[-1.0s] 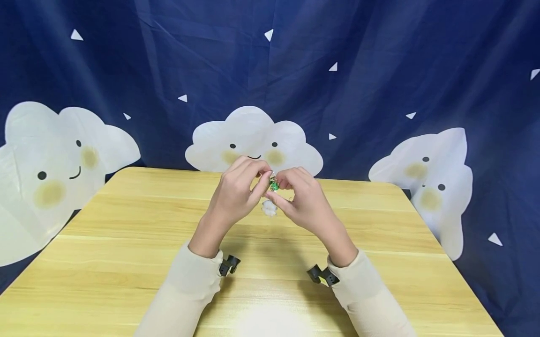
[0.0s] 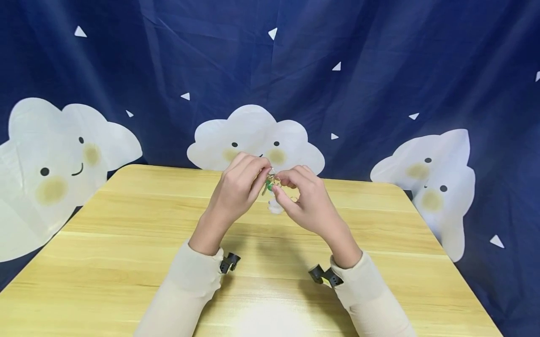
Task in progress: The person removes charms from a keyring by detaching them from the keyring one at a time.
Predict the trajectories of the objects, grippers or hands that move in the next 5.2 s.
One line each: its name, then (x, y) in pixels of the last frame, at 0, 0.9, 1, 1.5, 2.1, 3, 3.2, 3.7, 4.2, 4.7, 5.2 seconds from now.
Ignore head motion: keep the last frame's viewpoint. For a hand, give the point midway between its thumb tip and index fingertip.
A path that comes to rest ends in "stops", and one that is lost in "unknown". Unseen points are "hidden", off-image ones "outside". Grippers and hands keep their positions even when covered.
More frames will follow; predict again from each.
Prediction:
keyring with key and green charm: (271, 182) (272, 183) (272, 184) (275, 185) (276, 185) (278, 188) (280, 189) stops
white bear charm: (275, 206) (279, 198) (280, 199) (283, 201) (285, 200) (286, 203) (289, 203) stops
left hand: (267, 168) (267, 168) (268, 169) (268, 171) (268, 171) (269, 175) (273, 175) (283, 178) (281, 178) (285, 183) (282, 183)
right hand: (274, 184) (280, 178) (281, 178) (285, 178) (286, 178) (287, 179) (291, 178) stops

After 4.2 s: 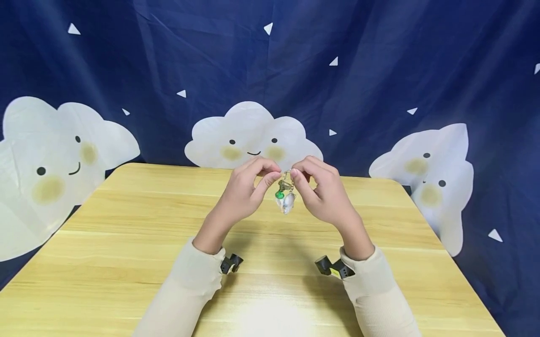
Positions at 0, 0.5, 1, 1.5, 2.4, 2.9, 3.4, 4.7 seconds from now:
left hand: (278, 175) (281, 180) (279, 180) (277, 180) (273, 176) (271, 176) stops

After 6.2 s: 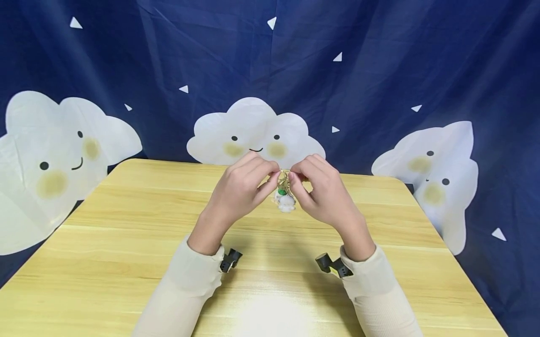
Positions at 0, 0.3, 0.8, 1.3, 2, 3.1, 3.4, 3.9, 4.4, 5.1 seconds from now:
keyring with key and green charm: (282, 184) (280, 184) (281, 184) (277, 186) (278, 186) (272, 185) stops
white bear charm: (286, 202) (283, 201) (285, 201) (284, 200) (287, 202) (280, 204) stops
left hand: (275, 172) (272, 171) (275, 174) (275, 173) (274, 172) (269, 169) stops
right hand: (291, 177) (290, 177) (291, 176) (292, 176) (292, 176) (288, 178) (282, 185) (280, 192) stops

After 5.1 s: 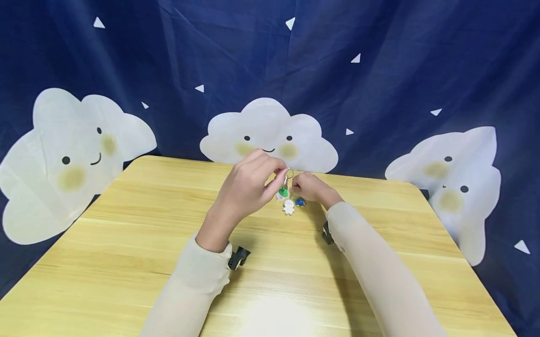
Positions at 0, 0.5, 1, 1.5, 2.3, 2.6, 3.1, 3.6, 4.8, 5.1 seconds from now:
keyring with key and green charm: (284, 186) (282, 186) (282, 185) (281, 185) (289, 184) (292, 186) (295, 186) (295, 188) (288, 185) (292, 186)
left hand: (282, 171) (280, 170) (279, 171) (280, 169) (286, 173) (291, 173) stops
right hand: (294, 191) (298, 187) (298, 177) (295, 182) (292, 178) (295, 179) stops

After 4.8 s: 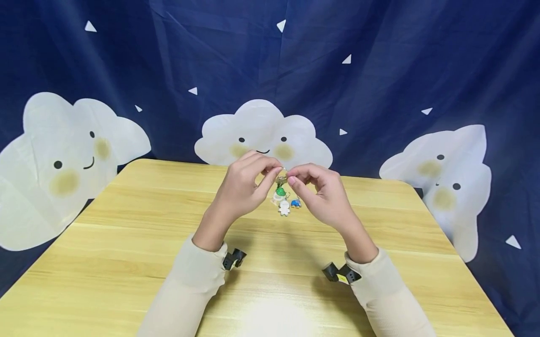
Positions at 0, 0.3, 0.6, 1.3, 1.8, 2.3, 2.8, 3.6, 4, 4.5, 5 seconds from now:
keyring with key and green charm: (281, 185) (284, 186) (284, 186) (280, 187) (285, 185) (286, 185) (285, 185) (290, 186) (290, 186) (293, 184) (294, 183)
right hand: (288, 180) (289, 180) (289, 180) (282, 189) (289, 184) (290, 185) (292, 186) (296, 185) (296, 185) (299, 183) (299, 180)

